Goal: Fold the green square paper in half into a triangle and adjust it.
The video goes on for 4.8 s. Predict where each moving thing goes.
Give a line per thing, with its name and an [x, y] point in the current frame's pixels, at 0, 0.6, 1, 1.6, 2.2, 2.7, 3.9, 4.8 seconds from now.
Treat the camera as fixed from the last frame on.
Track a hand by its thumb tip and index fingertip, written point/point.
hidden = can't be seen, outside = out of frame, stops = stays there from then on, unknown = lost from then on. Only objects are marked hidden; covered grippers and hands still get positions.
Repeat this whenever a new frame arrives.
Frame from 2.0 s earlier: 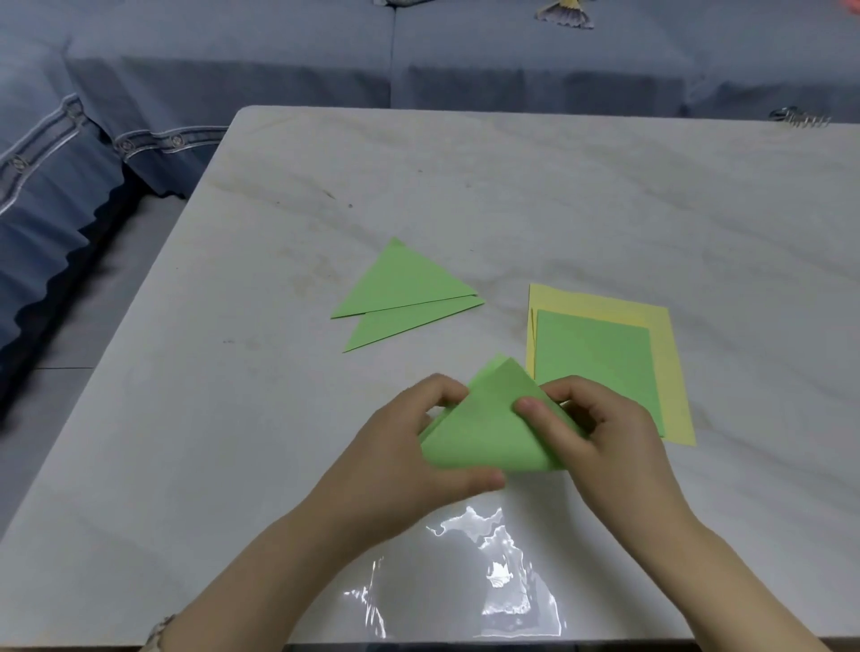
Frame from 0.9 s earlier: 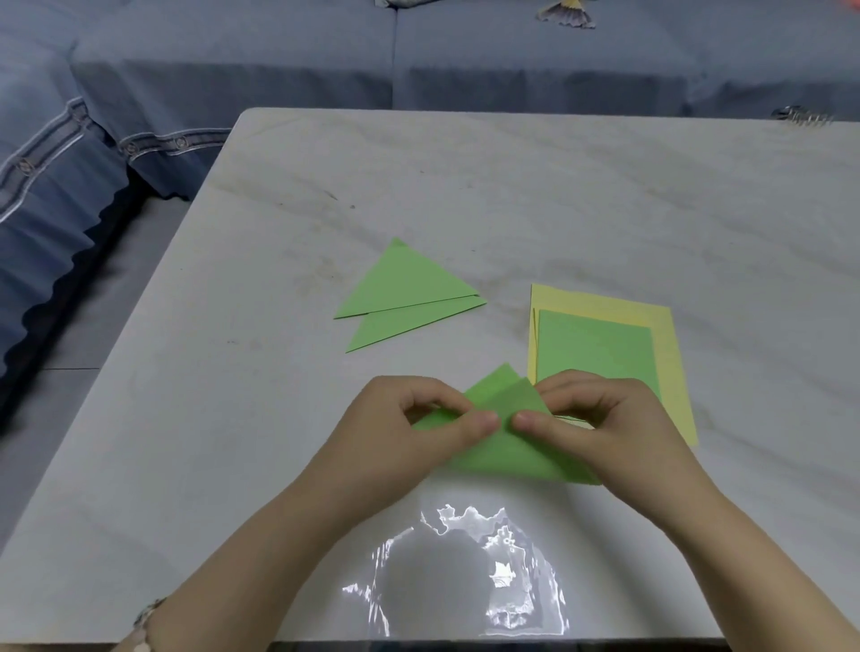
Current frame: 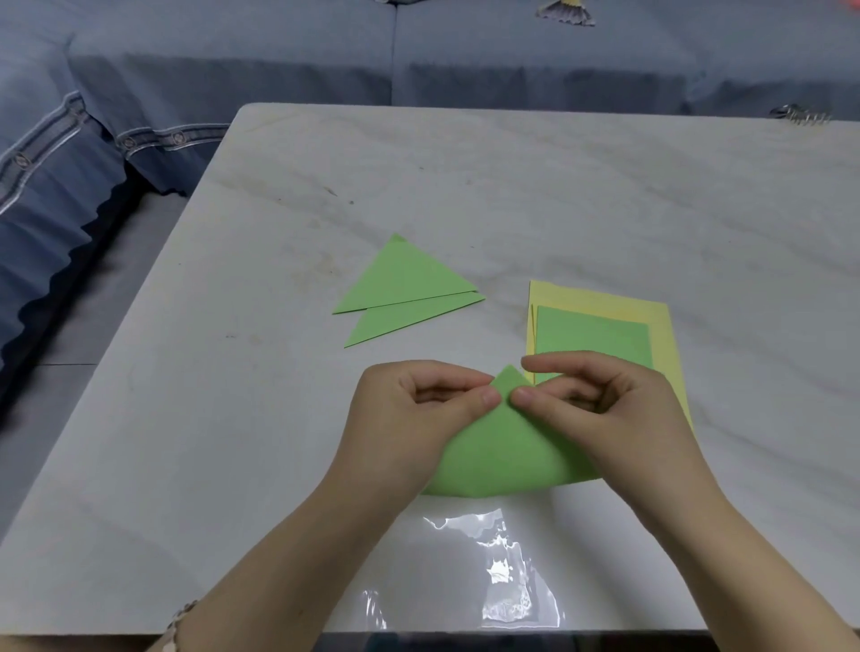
green origami paper: [508, 448] [511, 452] [513, 453] [501, 465] [482, 375] [462, 409] [464, 428] [460, 418]
left hand: [502, 394]/[507, 384] [503, 397]/[515, 373] [507, 391]/[521, 378] [495, 414]/[499, 404] [428, 370]/[428, 370] [412, 406]/[418, 410] [424, 456]/[441, 440] [462, 448]/[454, 426]
right hand: [503, 394]/[511, 371] [504, 389]/[511, 374] [504, 389]/[509, 375] [479, 417]/[462, 393] [527, 355]/[560, 291] [476, 403]/[490, 383] [469, 414]/[467, 401] [484, 447]/[476, 435]

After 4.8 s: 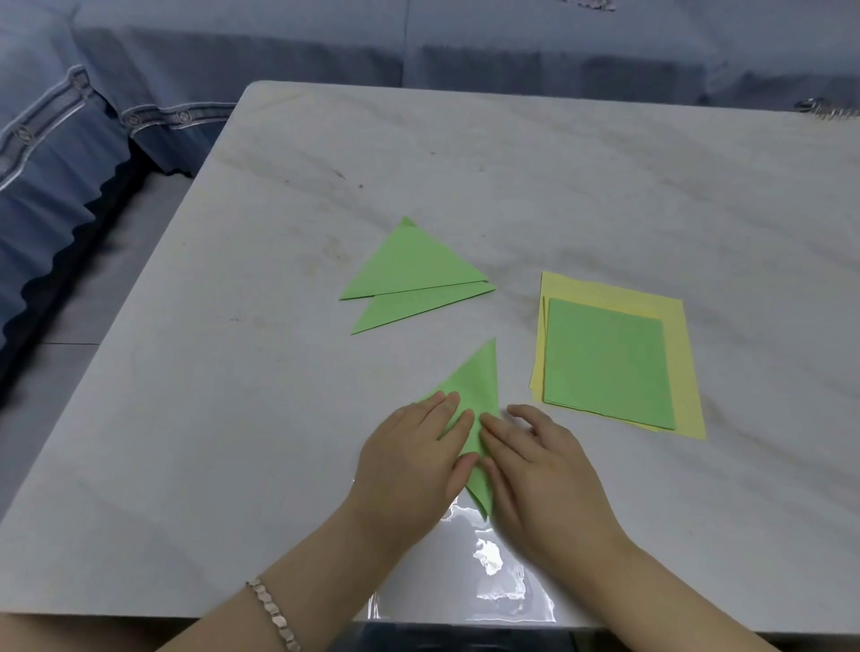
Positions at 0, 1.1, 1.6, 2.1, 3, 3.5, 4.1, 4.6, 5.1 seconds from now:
green origami paper: [469, 410] [475, 418] [479, 424] [474, 420] [402, 285] [403, 295] stops
green origami paper: [607, 362] [607, 362] [607, 362] [607, 362] [611, 351] [610, 350] [609, 346] [578, 363] [561, 364]
left hand: [469, 441]/[461, 418] [468, 447]/[463, 426] [489, 445]/[471, 425] [486, 440]/[431, 382] [454, 361]/[460, 321] [470, 401]/[486, 385] [470, 408]/[487, 391] [463, 404]/[480, 392] [462, 403]/[478, 395]
right hand: [492, 440]/[483, 428] [496, 484]/[483, 468] [503, 544]/[498, 552] [506, 535]/[498, 535] [588, 429]/[591, 394] [576, 423]/[586, 386] [610, 430]/[618, 421] [587, 402]/[584, 400] [591, 415]/[581, 403]

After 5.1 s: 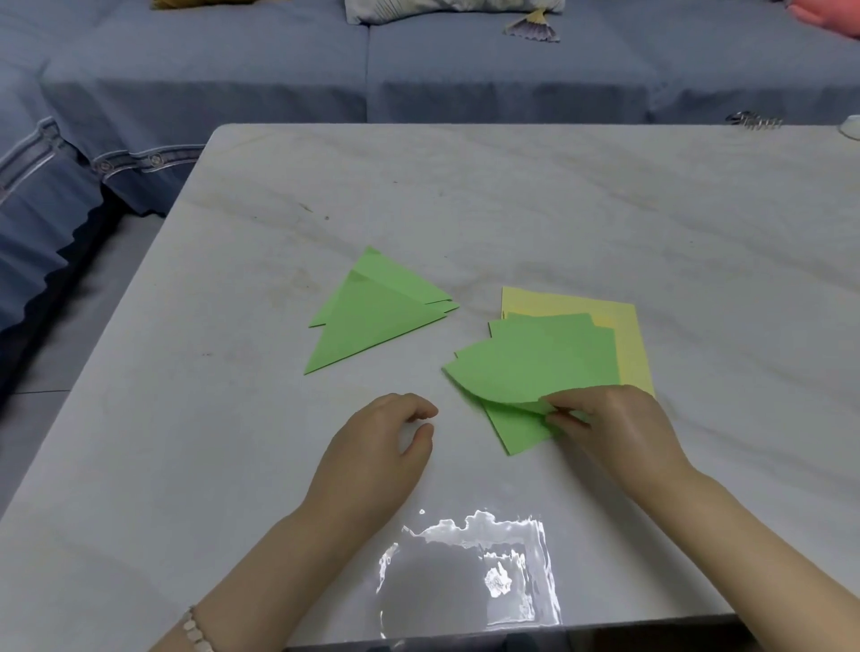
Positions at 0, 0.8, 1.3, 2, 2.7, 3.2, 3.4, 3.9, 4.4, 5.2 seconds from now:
green origami paper: [520, 372] [432, 411] [457, 448] [463, 453] [466, 453] [464, 451] [463, 451] [450, 464] [412, 416] [415, 428]
green origami paper: [517, 428] [508, 362] stops
left hand: [426, 418]/[442, 409] [399, 440]/[416, 381] [461, 426]/[454, 412] [453, 411]/[460, 385] [456, 404]/[467, 386] [454, 405]/[469, 386] [450, 405]/[468, 387] [434, 412]/[437, 417] [371, 413]/[378, 418] [357, 417]/[363, 410]
right hand: [553, 420]/[542, 408] [451, 451]/[452, 446] [464, 422]/[464, 422] [465, 408]/[480, 403] [469, 406]/[472, 395] [468, 403]/[468, 392] [468, 401]/[461, 390] [440, 412]/[429, 411] [427, 415]/[427, 411] [425, 444]/[420, 443]

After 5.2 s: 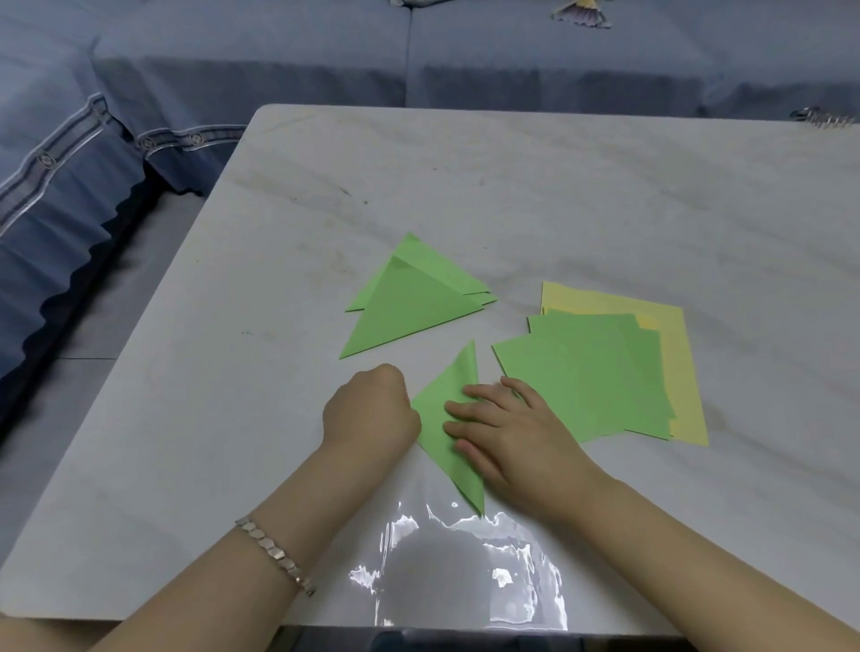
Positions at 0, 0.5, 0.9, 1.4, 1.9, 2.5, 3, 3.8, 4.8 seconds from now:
green origami paper: [450, 419] [459, 420] [454, 419] [458, 423] [461, 423] [464, 425] [474, 444] [418, 314] [399, 328]
green origami paper: [567, 378] [567, 378] [567, 378] [567, 378] [567, 378] [567, 378] [560, 384] [588, 371] [500, 425]
left hand: [391, 405]/[397, 398] [436, 430]/[436, 430] [436, 424]/[437, 419] [435, 425]/[436, 417] [430, 431]/[438, 418] [474, 437]/[419, 375] [428, 427]/[419, 390] [395, 301]/[391, 240] [460, 400]/[491, 391]
right hand: [460, 436]/[452, 435] [461, 438]/[450, 434] [473, 428]/[477, 420] [462, 366]/[467, 350] [484, 511]/[476, 500] [551, 450]/[533, 451] [537, 440]/[557, 374] [564, 415]/[573, 432] [551, 485]/[535, 441]

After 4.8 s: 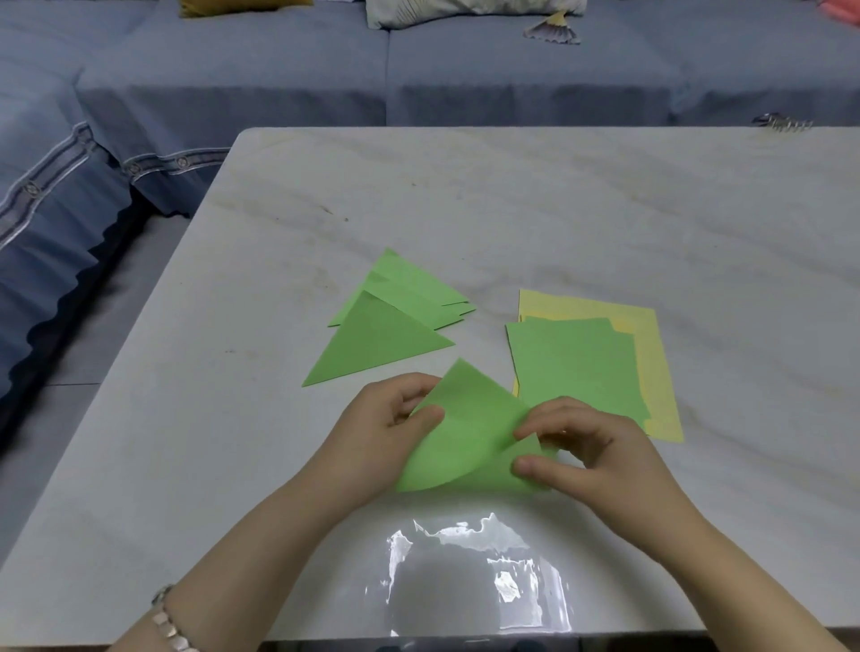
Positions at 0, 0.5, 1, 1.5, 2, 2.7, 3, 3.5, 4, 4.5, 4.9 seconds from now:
green origami paper: [470, 430] [479, 491] [482, 450] [493, 469] [502, 472] [500, 477] [504, 479] [504, 468] [500, 471] [482, 407] [480, 400]
left hand: [437, 408]/[465, 398] [491, 419]/[485, 457] [496, 454]/[488, 397] [475, 428]/[495, 387] [488, 427]/[505, 400] [486, 427]/[505, 407] [487, 427]/[503, 397] [486, 420]/[504, 393] [476, 416]/[496, 389] [458, 389]/[456, 383] [436, 392]/[428, 388]
right hand: [517, 486]/[506, 444] [479, 443]/[476, 429] [493, 426]/[498, 410] [496, 430]/[508, 436] [501, 423]/[515, 446] [498, 434]/[491, 403] [501, 430]/[501, 404] [503, 419]/[500, 405] [496, 423]/[492, 413] [484, 372]/[522, 307] [471, 397]/[490, 357]

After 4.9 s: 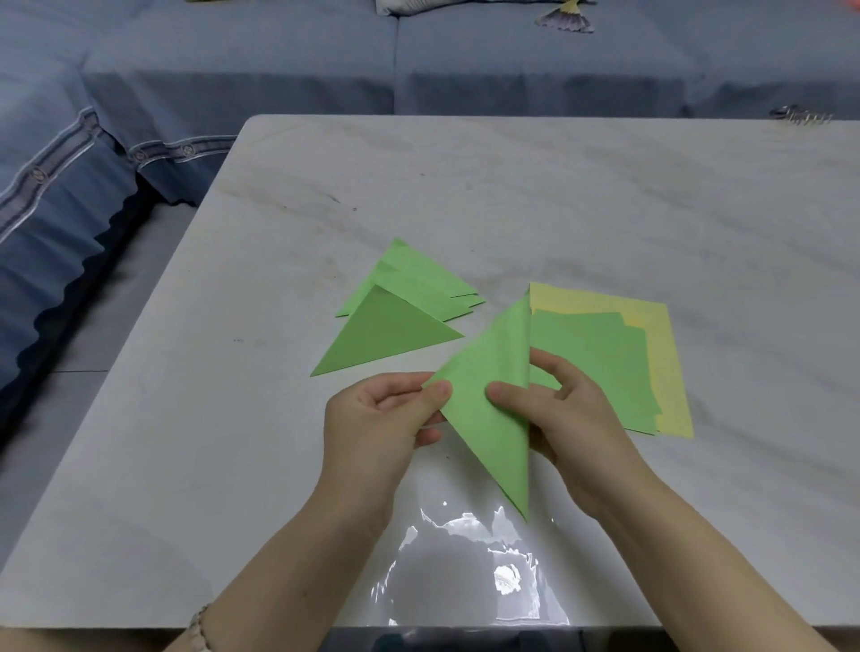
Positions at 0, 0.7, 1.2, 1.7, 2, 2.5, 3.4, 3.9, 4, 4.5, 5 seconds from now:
green origami paper: [492, 393] [463, 430] [463, 430] [467, 432] [468, 434] [468, 434] [421, 333] [405, 342] stops
green origami paper: [589, 354] [589, 354] [589, 354] [589, 354] [589, 354] [589, 354] [589, 354] [584, 355] [584, 355] [581, 352] [564, 368]
green origami paper: [640, 360] [640, 360] [640, 360] [640, 360] [640, 360] [640, 360] [640, 360] [640, 360] [640, 360] [640, 350] [555, 420]
left hand: [447, 383]/[439, 380] [426, 413]/[431, 417] [421, 410]/[424, 410] [443, 407]/[436, 403] [444, 406]/[427, 413] [439, 409]/[444, 395] [400, 305]/[408, 275] [439, 409]/[454, 397] [439, 410]/[455, 396] [440, 416]/[458, 403] [450, 420]/[471, 417]
right hand: [482, 389]/[501, 349] [470, 427]/[497, 404] [486, 425]/[480, 424] [500, 461]/[497, 390] [507, 385]/[493, 336] [519, 516]/[489, 451] [583, 423]/[551, 411] [557, 400]/[570, 361] [562, 414]/[576, 384] [614, 440]/[598, 420] [605, 432]/[596, 428]

